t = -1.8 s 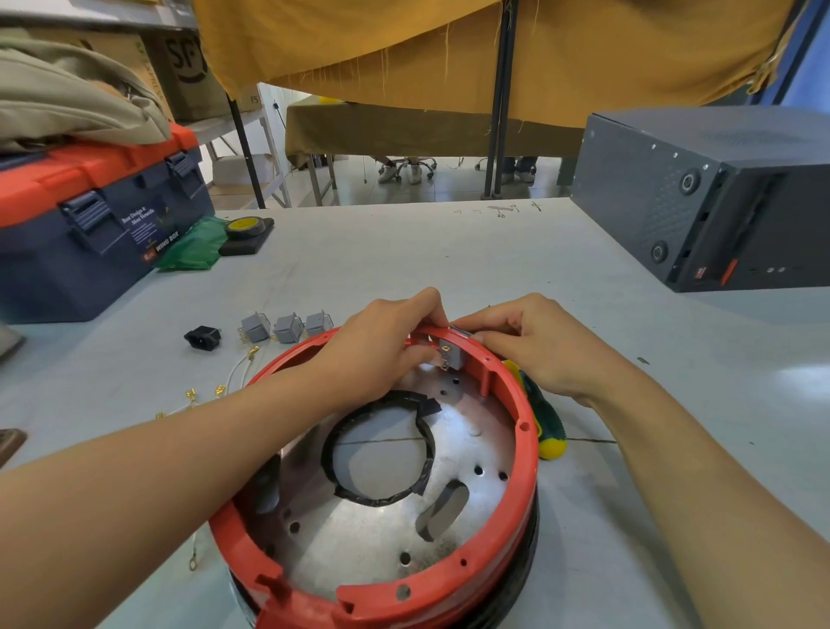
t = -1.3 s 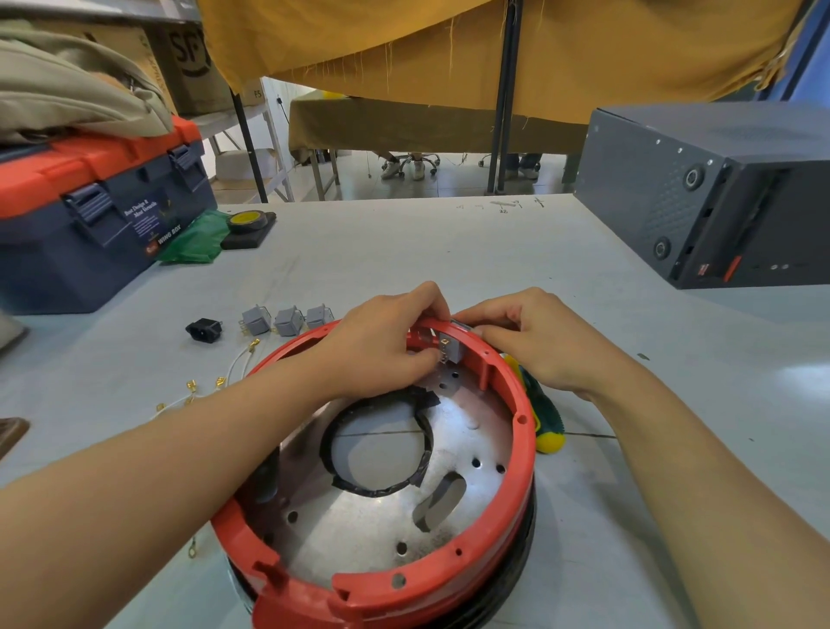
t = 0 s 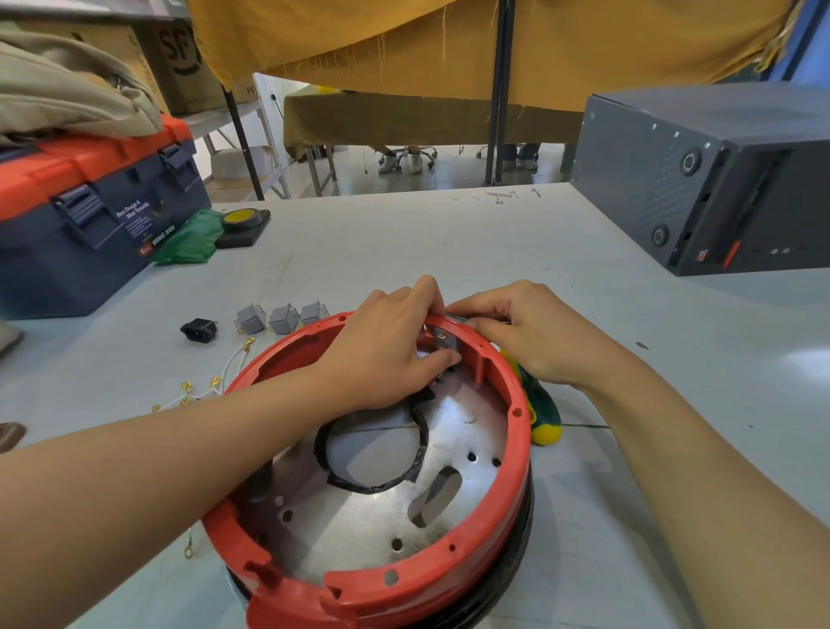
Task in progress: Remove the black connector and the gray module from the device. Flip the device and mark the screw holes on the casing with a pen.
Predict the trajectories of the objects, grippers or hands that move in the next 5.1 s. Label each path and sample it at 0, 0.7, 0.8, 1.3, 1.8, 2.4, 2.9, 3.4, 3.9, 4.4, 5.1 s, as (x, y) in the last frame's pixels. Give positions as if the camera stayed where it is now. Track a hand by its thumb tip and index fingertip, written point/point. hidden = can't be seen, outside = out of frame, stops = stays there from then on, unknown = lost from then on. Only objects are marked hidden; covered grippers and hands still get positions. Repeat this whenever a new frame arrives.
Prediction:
round red casing with metal plate: (376, 469) (376, 468) (376, 469) (366, 475) (365, 472) (360, 457) (361, 440) (369, 448) (371, 454) (336, 344) (352, 379)
gray cube module: (447, 338) (446, 338) (446, 339) (455, 321) (459, 321) (441, 287) (350, 301) (341, 307) (329, 313) (329, 313) hidden
left hand: (460, 349)/(438, 317) (432, 339)/(434, 315) (434, 338)/(434, 314) (430, 323)/(431, 314) (436, 332)/(443, 314) (444, 285)/(444, 262) (354, 310)/(367, 292) (367, 297)/(370, 303) (322, 321)/(330, 321) (232, 226)/(239, 225) (235, 245)/(280, 317)
right hand: (463, 318)/(433, 308) (462, 316)/(435, 310) (461, 315)/(435, 307) (465, 316)/(443, 300) (461, 324)/(443, 305) (442, 302)/(429, 261) (431, 330)/(417, 311) (431, 329)/(420, 325) (432, 319)/(424, 317) (473, 218)/(440, 248) (306, 385)/(336, 376)

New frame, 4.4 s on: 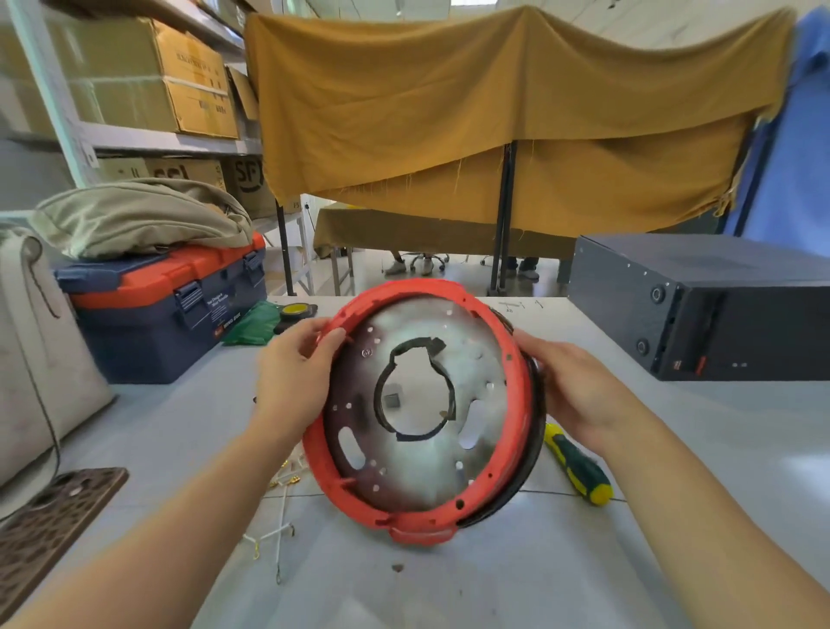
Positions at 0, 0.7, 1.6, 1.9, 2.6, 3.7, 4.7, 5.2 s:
round red casing with metal plate: (420, 409) (431, 433) (444, 471) (440, 471) (444, 474) (458, 485) (453, 488) (467, 490)
silver pen-shaped screwdriver: hidden hidden hidden hidden (566, 388) (381, 400) (366, 425) (360, 435)
left hand: (342, 325)/(353, 326) (345, 338)/(359, 391) (362, 396)/(371, 390) (427, 395)/(421, 358) (410, 384)/(415, 357) (372, 394)/(390, 381) (373, 401)/(389, 402) (362, 416)/(382, 418)
right hand: (507, 331)/(483, 348) (406, 433)/(424, 429) (513, 396)/(502, 375) (574, 390)/(555, 384) (581, 395)/(581, 396) (362, 395)/(360, 422) (344, 433)/(352, 427) (337, 440)/(361, 436)

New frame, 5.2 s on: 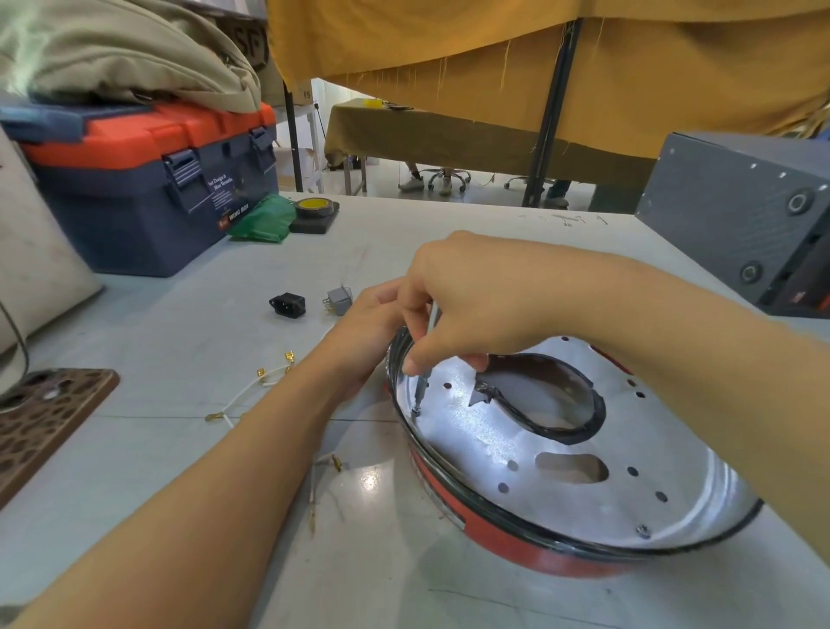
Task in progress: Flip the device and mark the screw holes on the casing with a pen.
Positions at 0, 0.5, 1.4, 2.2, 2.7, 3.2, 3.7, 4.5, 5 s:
silver pen-shaped screwdriver: (427, 350) (413, 338) (431, 343) (427, 339) (431, 341) (430, 343) (436, 349) (432, 342) (431, 343)
left hand: (412, 329)/(438, 333) (424, 324)/(436, 339) (424, 312)/(451, 311) (431, 311)/(455, 317) (432, 315)/(457, 319) (429, 314)/(456, 322) (430, 310)/(456, 309) (430, 309)/(456, 308) (429, 316)/(456, 320)
right hand: (394, 355)/(429, 353) (387, 327)/(428, 371) (396, 339)/(428, 379) (398, 331)/(413, 355) (397, 311)/(437, 363) (394, 327)/(440, 371) (409, 348)/(432, 374) (400, 330)/(415, 371) (397, 327)/(444, 377)

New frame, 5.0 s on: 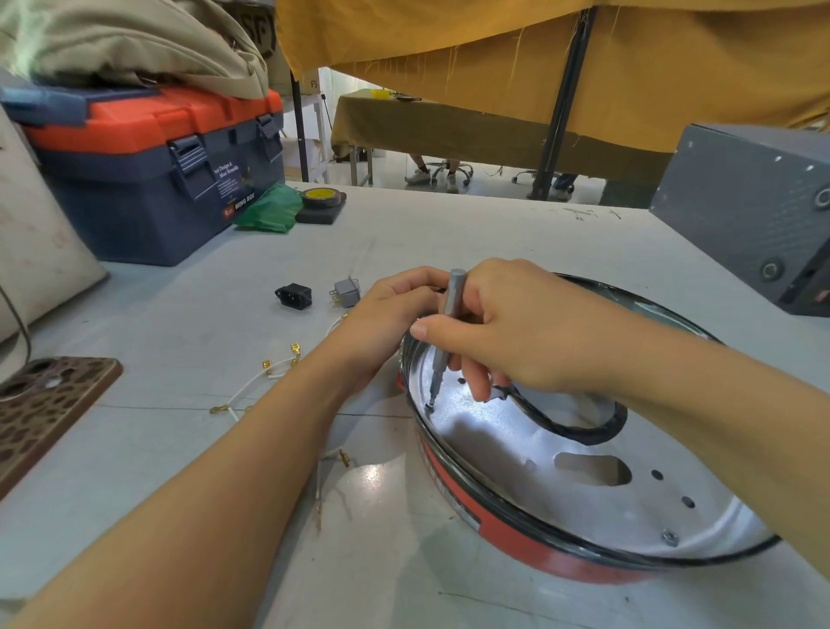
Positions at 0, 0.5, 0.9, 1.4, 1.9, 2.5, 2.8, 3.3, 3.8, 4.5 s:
silver pen-shaped screwdriver: (445, 337) (461, 339) (450, 334) (449, 335) (452, 338) (447, 334) (445, 332) (450, 337) (452, 335) (471, 335)
left hand: (440, 309)/(470, 314) (445, 300)/(472, 297) (443, 302)/(468, 307) (439, 306)/(469, 310) (443, 304)/(470, 310) (445, 302)/(470, 311) (443, 304)/(473, 308) (442, 280)/(457, 278) (429, 363)/(441, 379) (439, 376)/(446, 386)
right hand: (410, 320)/(458, 373) (436, 342)/(459, 370) (407, 311)/(427, 347) (421, 335)/(437, 355) (413, 323)/(428, 359) (414, 314)/(425, 360) (416, 323)/(430, 363) (431, 338)/(439, 369) (432, 314)/(435, 363) (439, 329)/(452, 370)

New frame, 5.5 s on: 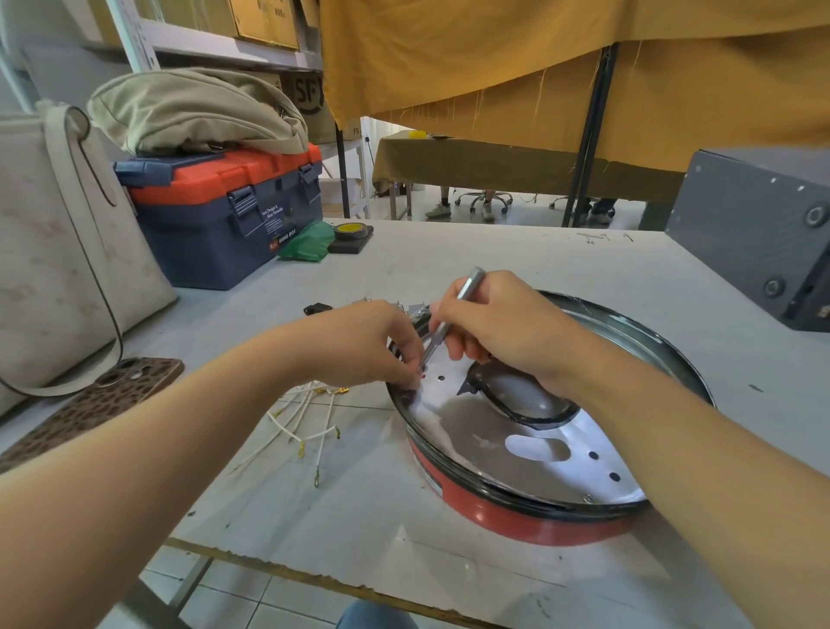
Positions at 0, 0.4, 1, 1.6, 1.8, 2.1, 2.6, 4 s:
silver pen-shaped screwdriver: (450, 320) (472, 284) (468, 289) (469, 292) (475, 291) (474, 291) (480, 276) (568, 329)
left hand: (425, 378)/(418, 381) (383, 310)/(388, 309) (348, 390)/(358, 390) (371, 344)/(371, 346) (371, 330)/(378, 327) (374, 336)/(384, 326) (420, 303)/(418, 302) (451, 336)/(456, 310)
right hand: (431, 309)/(434, 341) (459, 258)/(450, 290) (450, 267)/(447, 299) (451, 268)/(449, 303) (456, 268)/(454, 301) (457, 269)/(456, 301) (469, 249)/(463, 286) (544, 317)/(542, 338)

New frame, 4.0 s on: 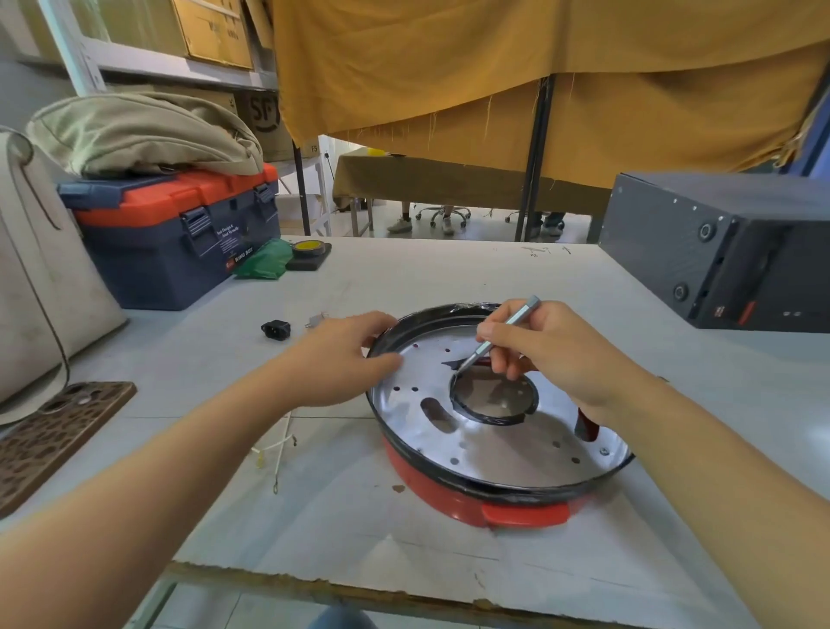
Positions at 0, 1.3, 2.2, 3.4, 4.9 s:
round red casing with metal plate: (499, 412) (522, 404) stops
silver pen-shaped screwdriver: (498, 335) (450, 361) (433, 358) (429, 362) (422, 360)
left hand: (399, 346)/(404, 322) (401, 340)/(426, 320) stops
right hand: (477, 325)/(477, 343) (430, 361)/(437, 374) (403, 365)/(430, 373) (407, 383)/(435, 366) (399, 362)/(436, 387)

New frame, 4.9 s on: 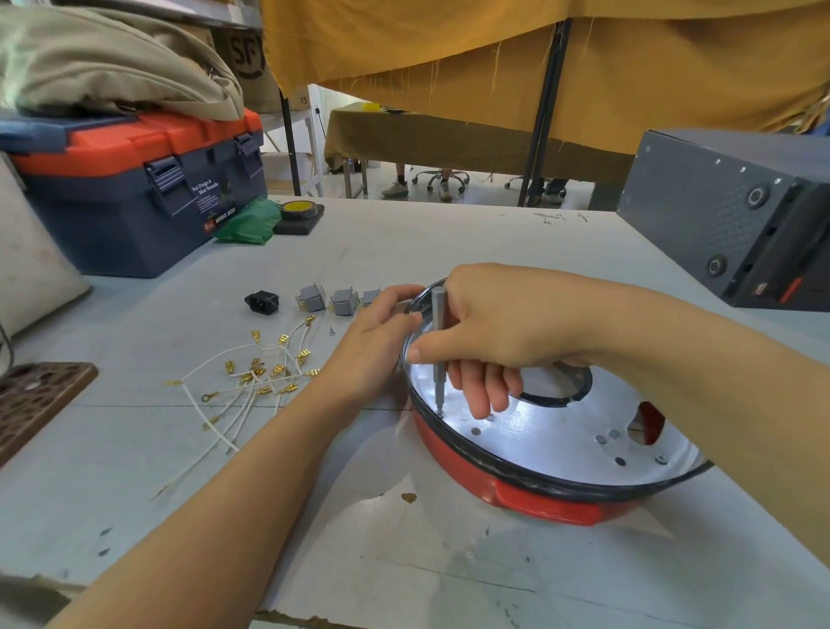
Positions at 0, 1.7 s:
silver pen-shaped screwdriver: (440, 348) (444, 387)
left hand: (412, 314)/(433, 294) (415, 323)/(435, 316)
right hand: (411, 349)/(458, 382) (428, 365)/(446, 362)

